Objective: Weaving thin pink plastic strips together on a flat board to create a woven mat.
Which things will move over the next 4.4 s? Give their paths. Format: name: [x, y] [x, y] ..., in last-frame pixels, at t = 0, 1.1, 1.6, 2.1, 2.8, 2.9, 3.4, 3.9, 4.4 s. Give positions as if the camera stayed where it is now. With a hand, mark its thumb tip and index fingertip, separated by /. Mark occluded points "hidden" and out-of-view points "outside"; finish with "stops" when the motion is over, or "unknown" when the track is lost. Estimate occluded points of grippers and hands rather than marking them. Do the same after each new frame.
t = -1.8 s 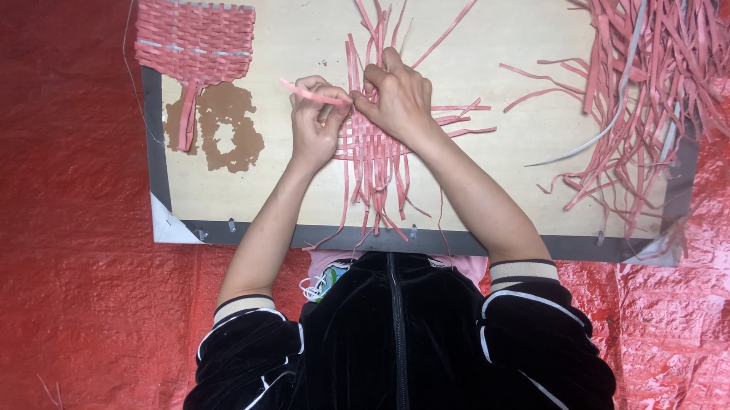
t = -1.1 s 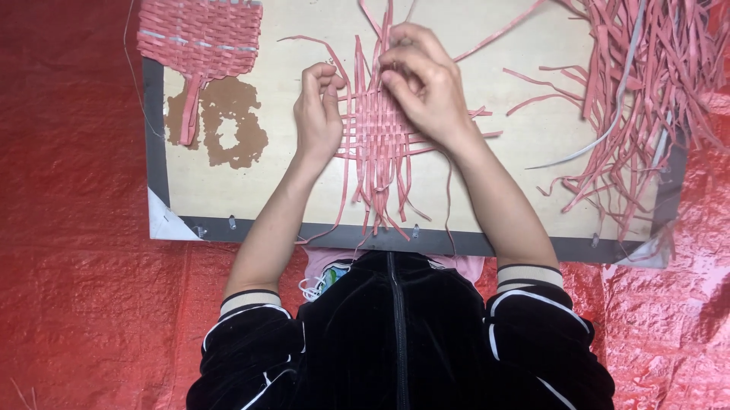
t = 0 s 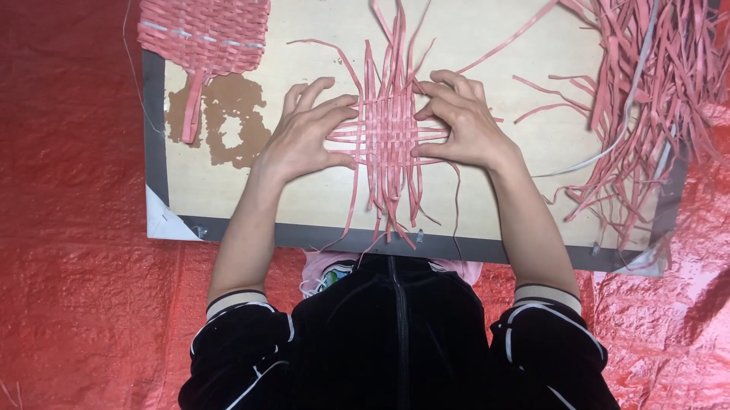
left hand: [350, 172]/[355, 117] [360, 165]/[358, 122] [362, 169]/[359, 112] [357, 174]/[349, 93] [355, 174]/[367, 102] [357, 172]/[367, 101] [359, 166]/[369, 109] [365, 163]/[367, 113] [367, 165]/[370, 120]
right hand: [417, 159]/[423, 122] [423, 177]/[424, 123] [419, 172]/[423, 126] [410, 185]/[409, 103] [413, 180]/[394, 101] [413, 175]/[393, 100] [413, 167]/[396, 102] [409, 172]/[407, 104] [410, 168]/[412, 112]

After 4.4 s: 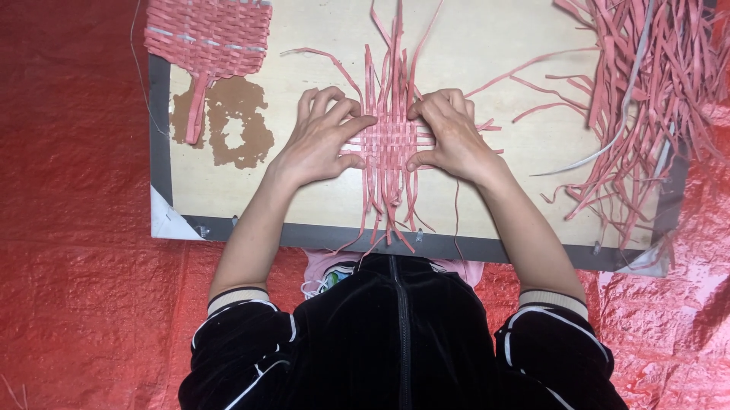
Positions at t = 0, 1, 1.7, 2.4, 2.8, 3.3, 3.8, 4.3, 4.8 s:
left hand: [365, 167]/[369, 123] [365, 166]/[369, 125] [386, 142]/[384, 110] [412, 162]/[408, 115] [410, 162]/[406, 115] [411, 162]/[404, 116] [408, 162]/[406, 118] [409, 166]/[407, 124] [356, 168]/[351, 136]
right hand: [408, 170]/[409, 115] [419, 143]/[416, 111] [416, 146]/[419, 93] [414, 95]/[424, 102] [423, 97]/[420, 83] [415, 98]/[417, 84] [422, 156]/[425, 124] [415, 163]/[421, 139] [419, 185]/[422, 142]

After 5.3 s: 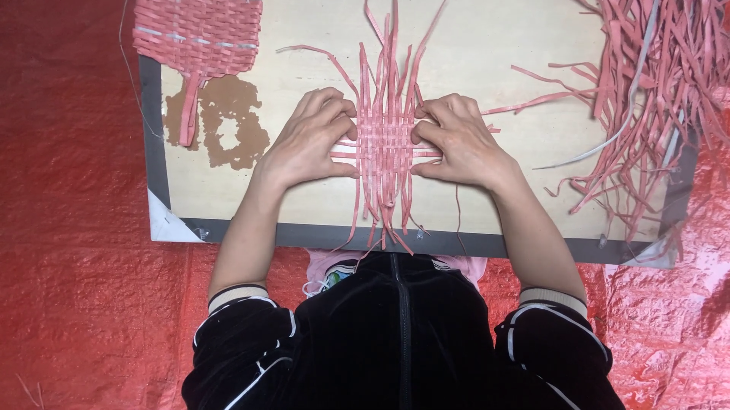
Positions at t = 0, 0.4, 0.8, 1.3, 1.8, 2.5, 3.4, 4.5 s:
left hand: [357, 175]/[349, 139] [353, 169]/[348, 141] [352, 160]/[348, 140] [357, 159]/[361, 111] [358, 158]/[364, 108] [364, 169]/[363, 108] [363, 170]/[352, 98] [363, 166]/[347, 112]
right hand: [417, 170]/[421, 141] [416, 170]/[421, 144] [415, 161]/[420, 140] [414, 163]/[407, 109] [414, 162]/[401, 103] [410, 159]/[397, 102] [412, 161]/[383, 101] [411, 158]/[381, 105]

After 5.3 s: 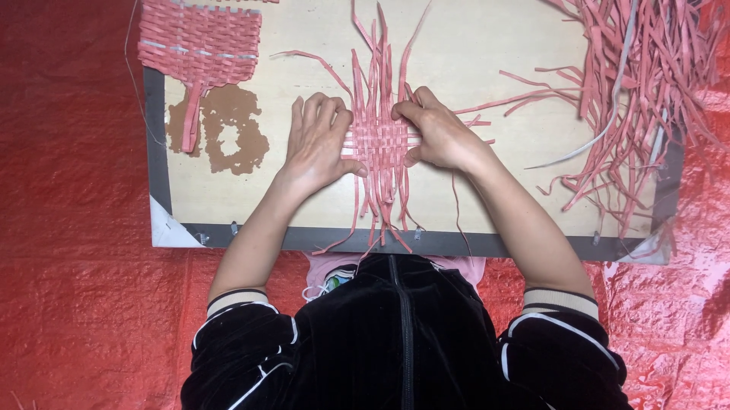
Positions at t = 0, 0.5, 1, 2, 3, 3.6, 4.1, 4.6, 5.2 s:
left hand: [362, 175]/[348, 126] [364, 174]/[363, 120] [365, 173]/[364, 120] [366, 174]/[363, 123] [363, 176]/[362, 123] [366, 176]/[357, 127] [364, 178]/[349, 122] [341, 184]/[337, 125] [313, 156]/[310, 149]
right hand: [408, 165]/[397, 117] [408, 166]/[387, 109] [408, 163]/[386, 109] [412, 165]/[381, 106] [407, 169]/[397, 113] [410, 164]/[401, 118] [418, 184]/[407, 123] [417, 176]/[409, 136] [415, 172]/[409, 134]

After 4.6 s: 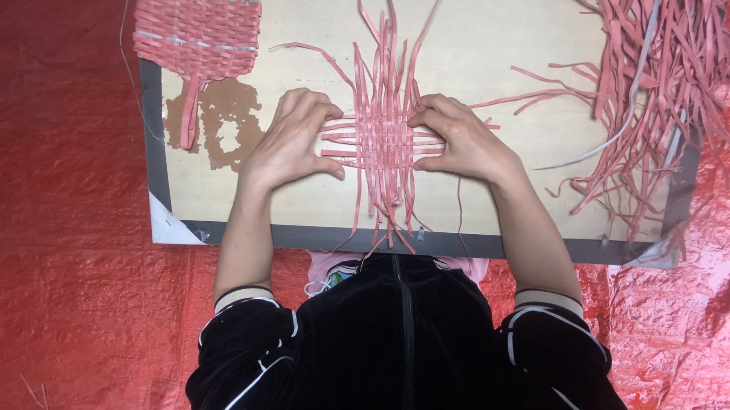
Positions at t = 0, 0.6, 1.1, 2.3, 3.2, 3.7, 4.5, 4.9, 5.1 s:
left hand: [342, 177]/[339, 115] [314, 148]/[310, 141] [322, 129]/[318, 132] [406, 149]/[417, 112] [405, 151]/[414, 115] [405, 150]/[414, 115] [405, 151]/[380, 109] [406, 149]/[385, 101] [404, 149]/[386, 103]
right hand: [421, 169]/[414, 127] [419, 165]/[413, 125] [417, 166]/[411, 117] [424, 113]/[428, 110] [433, 116]/[435, 119] [421, 103]/[425, 104] [413, 120]/[413, 110] [403, 152]/[405, 104] [402, 150]/[403, 103]

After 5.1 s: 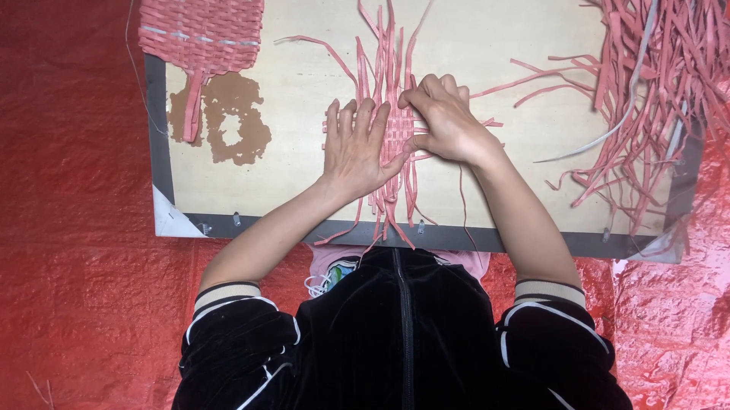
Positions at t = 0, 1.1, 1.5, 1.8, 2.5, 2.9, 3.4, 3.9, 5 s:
left hand: [406, 149]/[387, 103] [407, 149]/[386, 111] [406, 150]/[386, 109] [355, 167]/[347, 144] [362, 160]/[344, 153] [361, 159]/[344, 152] [361, 157]/[345, 152] [359, 157]/[343, 153] [359, 161]/[356, 141]
right hand: [403, 150]/[404, 103] [423, 168]/[409, 112] [415, 165]/[409, 115] [418, 166]/[412, 123] [420, 161]/[418, 143] [405, 164]/[411, 142] [403, 160]/[413, 140] [402, 161]/[415, 130] [417, 156]/[422, 147]

